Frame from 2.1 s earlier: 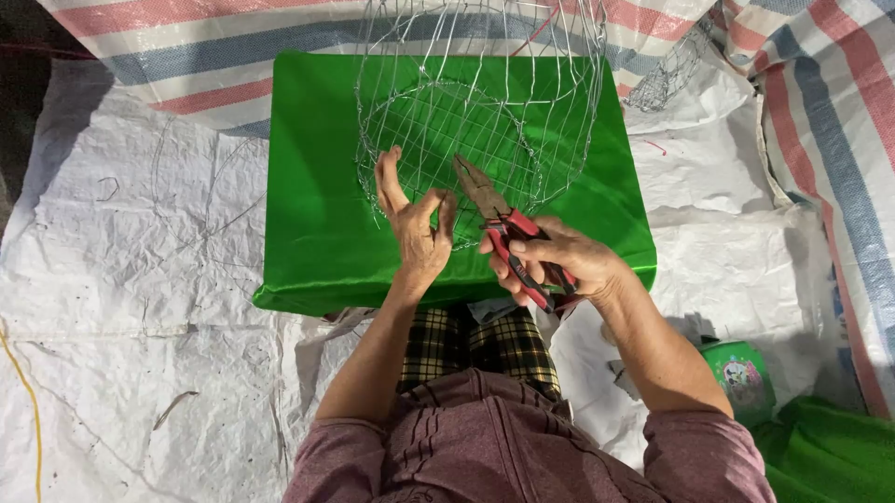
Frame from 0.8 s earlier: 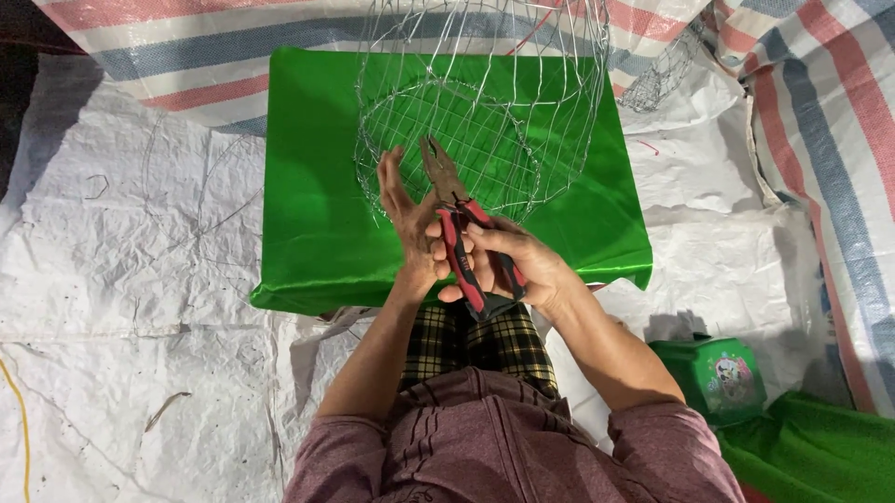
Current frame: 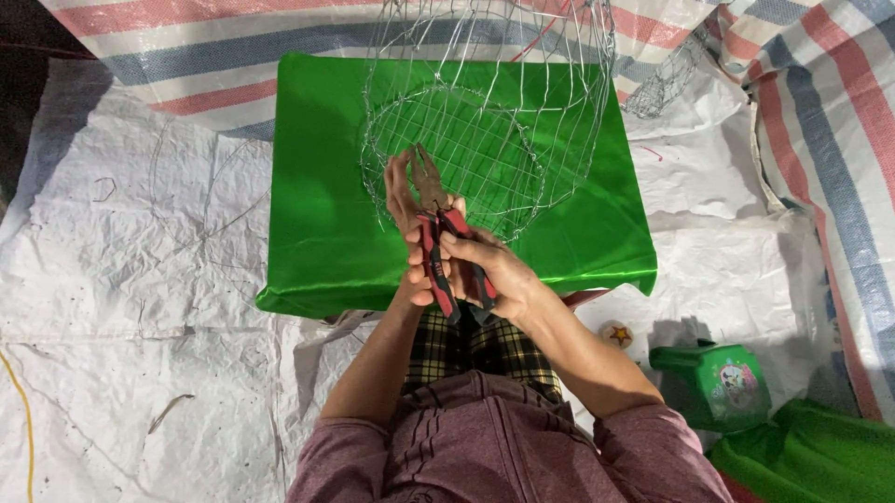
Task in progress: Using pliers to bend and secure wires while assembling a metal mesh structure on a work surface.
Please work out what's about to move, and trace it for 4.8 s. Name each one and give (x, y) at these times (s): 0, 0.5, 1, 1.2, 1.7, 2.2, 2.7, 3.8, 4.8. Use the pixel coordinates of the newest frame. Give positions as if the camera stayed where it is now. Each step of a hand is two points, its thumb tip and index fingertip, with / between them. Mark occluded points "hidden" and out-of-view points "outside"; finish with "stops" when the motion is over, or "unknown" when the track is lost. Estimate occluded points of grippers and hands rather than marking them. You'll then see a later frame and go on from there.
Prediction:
red and black pliers: (441, 226) (420, 223) (427, 211) (429, 206) (432, 208) (443, 252) (554, 241) (543, 209) (516, 234)
wire mesh cage: (480, 115) (481, 113) (489, 97) (491, 95) (491, 96) (487, 97) (491, 97) (506, 83) (506, 83)
left hand: (466, 204)/(403, 170) (453, 199)/(385, 188) (398, 251)/(341, 277) (396, 251)/(355, 287) (421, 166)/(439, 198) (465, 193)/(442, 166) (455, 189)/(450, 185) (504, 230)/(508, 214) (523, 282)/(541, 253)
right hand: (427, 220)/(427, 237) (418, 229)/(398, 226) (421, 217)/(403, 218) (424, 215)/(418, 217) (420, 214)/(417, 222) (432, 263)/(419, 266) (551, 274)/(563, 243) (525, 249)/(537, 243) (646, 87)/(665, 48)

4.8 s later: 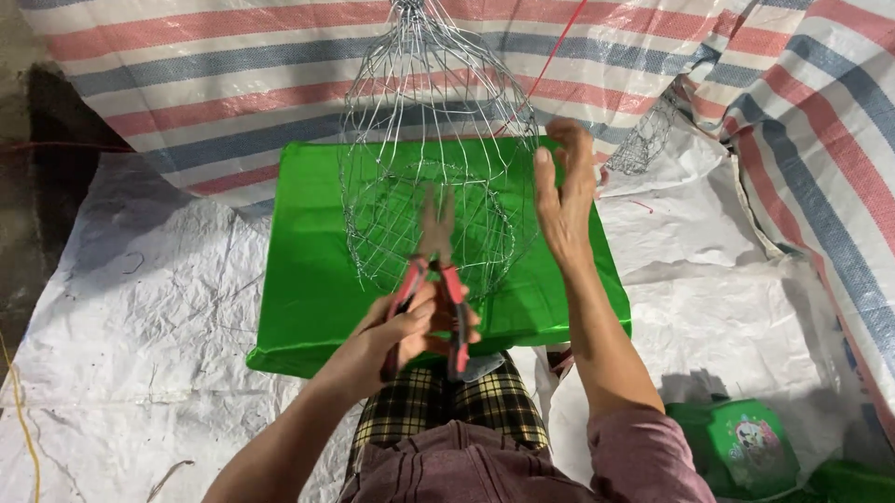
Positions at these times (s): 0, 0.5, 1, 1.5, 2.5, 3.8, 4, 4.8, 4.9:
red and black pliers: (435, 272) (463, 231) (462, 229) (456, 222) (440, 205) (440, 198) (435, 199) (449, 215) (453, 220)
left hand: (433, 312)/(467, 289) (457, 256)/(504, 246) (462, 251)/(502, 247) (452, 246)/(492, 246) (420, 208)/(472, 224) (416, 206)/(476, 210) (408, 205)/(467, 211) (438, 233)/(489, 229) (445, 241)/(494, 237)
right hand: (542, 147)/(556, 116) (513, 131)/(533, 93) (508, 129)/(508, 106) stops

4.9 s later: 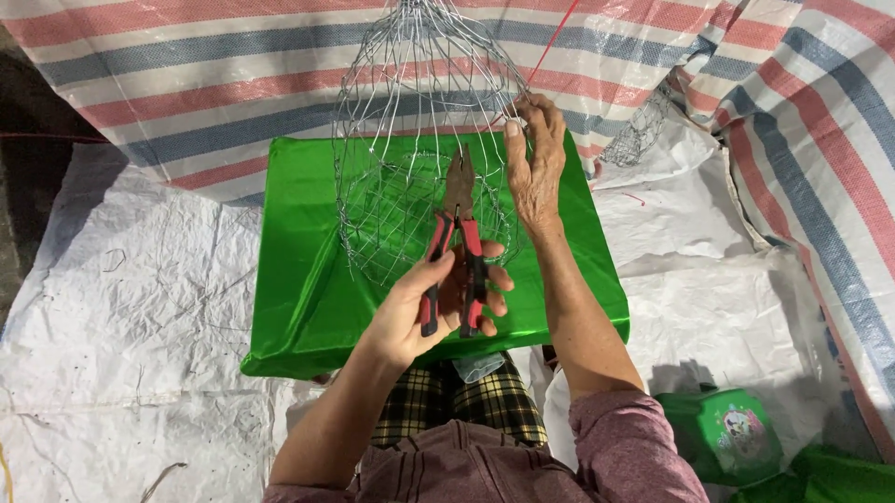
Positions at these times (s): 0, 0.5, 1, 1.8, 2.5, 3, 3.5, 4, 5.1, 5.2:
red and black pliers: (456, 229) (456, 244) (463, 240) (514, 266) (583, 210) (557, 198) (553, 140) (532, 130) stops
left hand: (448, 253)/(500, 246) (464, 284)/(493, 281) (472, 278)/(502, 263) (518, 275)/(518, 326) (451, 173)/(445, 162) (468, 172)/(467, 168) (477, 183)/(473, 189) stops
right hand: (511, 122)/(510, 108) (512, 132)/(531, 93) (509, 128)/(528, 92) (522, 280)/(511, 296) (577, 237)/(597, 215) (560, 222)/(565, 226) (571, 174)/(581, 164) (551, 159)/(564, 149) (575, 158)/(578, 149) (574, 156)/(578, 150)

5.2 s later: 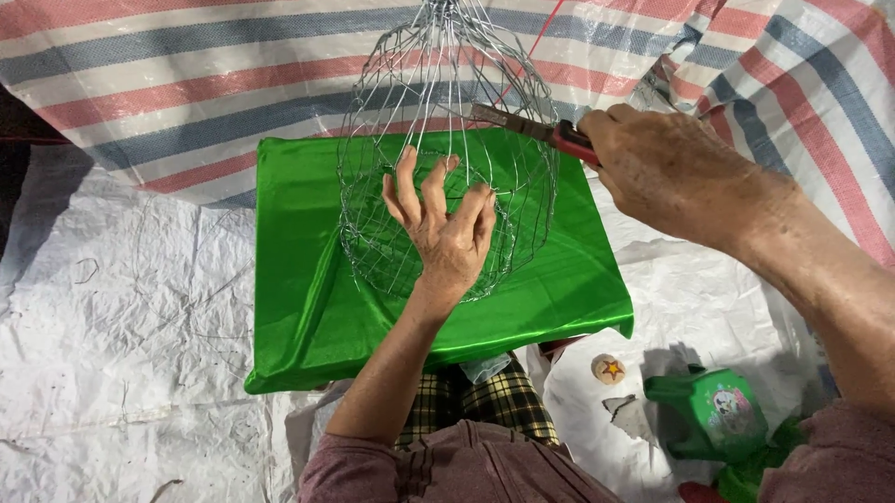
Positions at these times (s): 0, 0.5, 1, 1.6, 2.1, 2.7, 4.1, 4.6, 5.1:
red and black pliers: (555, 134) (555, 125) (569, 141) (564, 152) (555, 155) (554, 144) (547, 184) (557, 195) (599, 226)
left hand: (490, 186)/(485, 197) (489, 187)/(483, 199) (484, 185)/(480, 200) (483, 186)/(481, 197) (483, 186)/(481, 196) (484, 186)/(481, 198) (483, 187)/(477, 190) (483, 189)/(478, 190) (459, 207)/(442, 177)
right hand: (601, 157)/(603, 151) (610, 141)/(606, 122) (622, 152)/(617, 153) (613, 164)/(615, 160) (607, 167)/(606, 160) (617, 149)/(614, 133) (596, 206)/(586, 190) (583, 224)/(580, 199) (608, 259)/(603, 259)

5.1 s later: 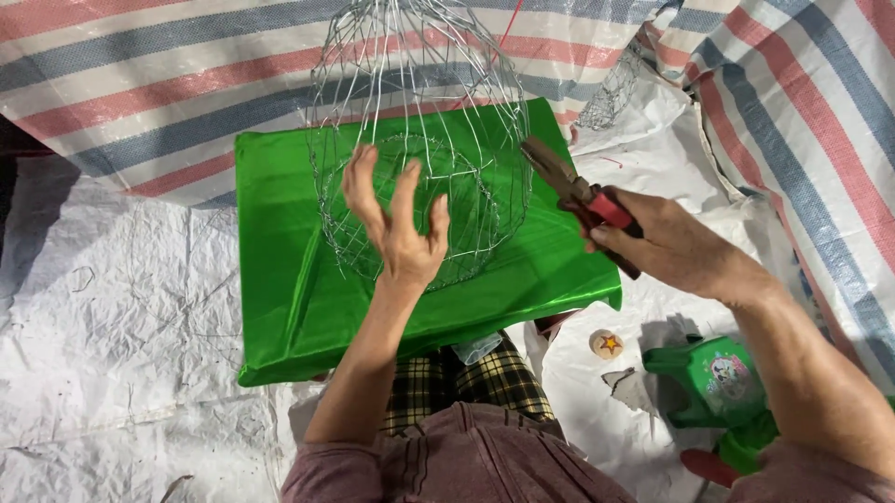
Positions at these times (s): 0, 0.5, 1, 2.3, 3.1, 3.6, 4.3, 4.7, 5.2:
red and black pliers: (585, 200) (520, 277) (495, 320) (492, 310) (504, 296) (537, 290) (528, 265) (519, 259) (514, 257)
wire mesh cage: (418, 134) (412, 140) (417, 147) (411, 152) (411, 152) (409, 151) (418, 147) stops
left hand: (441, 189)/(421, 161) (417, 242)/(365, 213) (428, 262)/(366, 227) (423, 271)/(350, 246) (414, 272)/(354, 246) (418, 274)/(353, 249) (450, 238)/(414, 208) (450, 233)/(419, 222) (454, 228)/(420, 247)
right hand: (594, 234)/(591, 233) (517, 304)/(511, 310) (493, 341)/(479, 340) (491, 327)/(474, 324) (507, 313)/(492, 312) (541, 312)/(517, 305) (535, 279)/(507, 272) (520, 274)/(498, 268) (509, 271)/(496, 267)

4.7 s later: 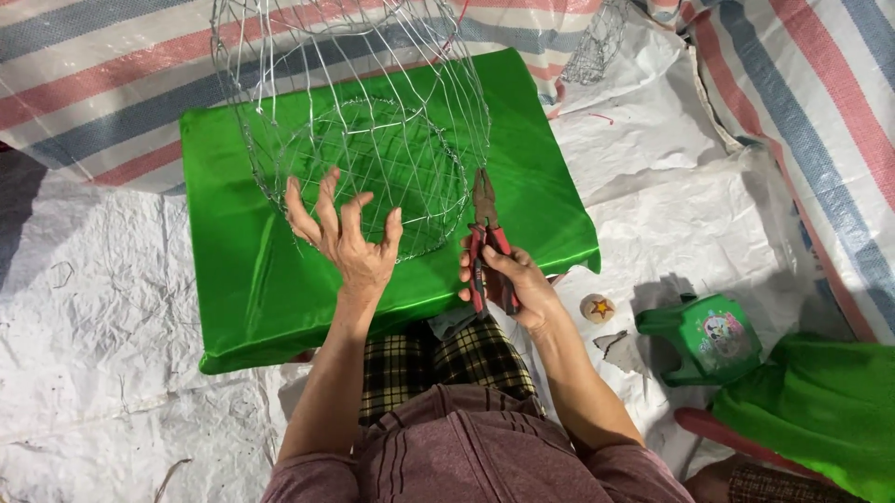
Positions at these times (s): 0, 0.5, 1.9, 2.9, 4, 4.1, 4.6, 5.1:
red and black pliers: (487, 233) (483, 230) (498, 251) (467, 226) (449, 203) (451, 201) (465, 221) (490, 298)
wire mesh cage: (358, 112) (359, 109) (360, 121) (362, 128) (360, 128) (360, 128) (364, 131) (362, 146)
left hand: (402, 210)/(372, 199) (406, 204)/(375, 226) (403, 217)/(379, 231) (392, 225)/(384, 236) (387, 224)/(385, 231) (387, 223)/(385, 231) (389, 223)/(387, 227) (366, 253)/(365, 243)
right hand: (487, 249)/(466, 243) (476, 247)/(465, 243) (488, 269)/(478, 254) (468, 256)/(476, 229) (478, 221)/(467, 191) (483, 219)/(470, 191) (490, 242)/(480, 211) (480, 328)/(493, 319)

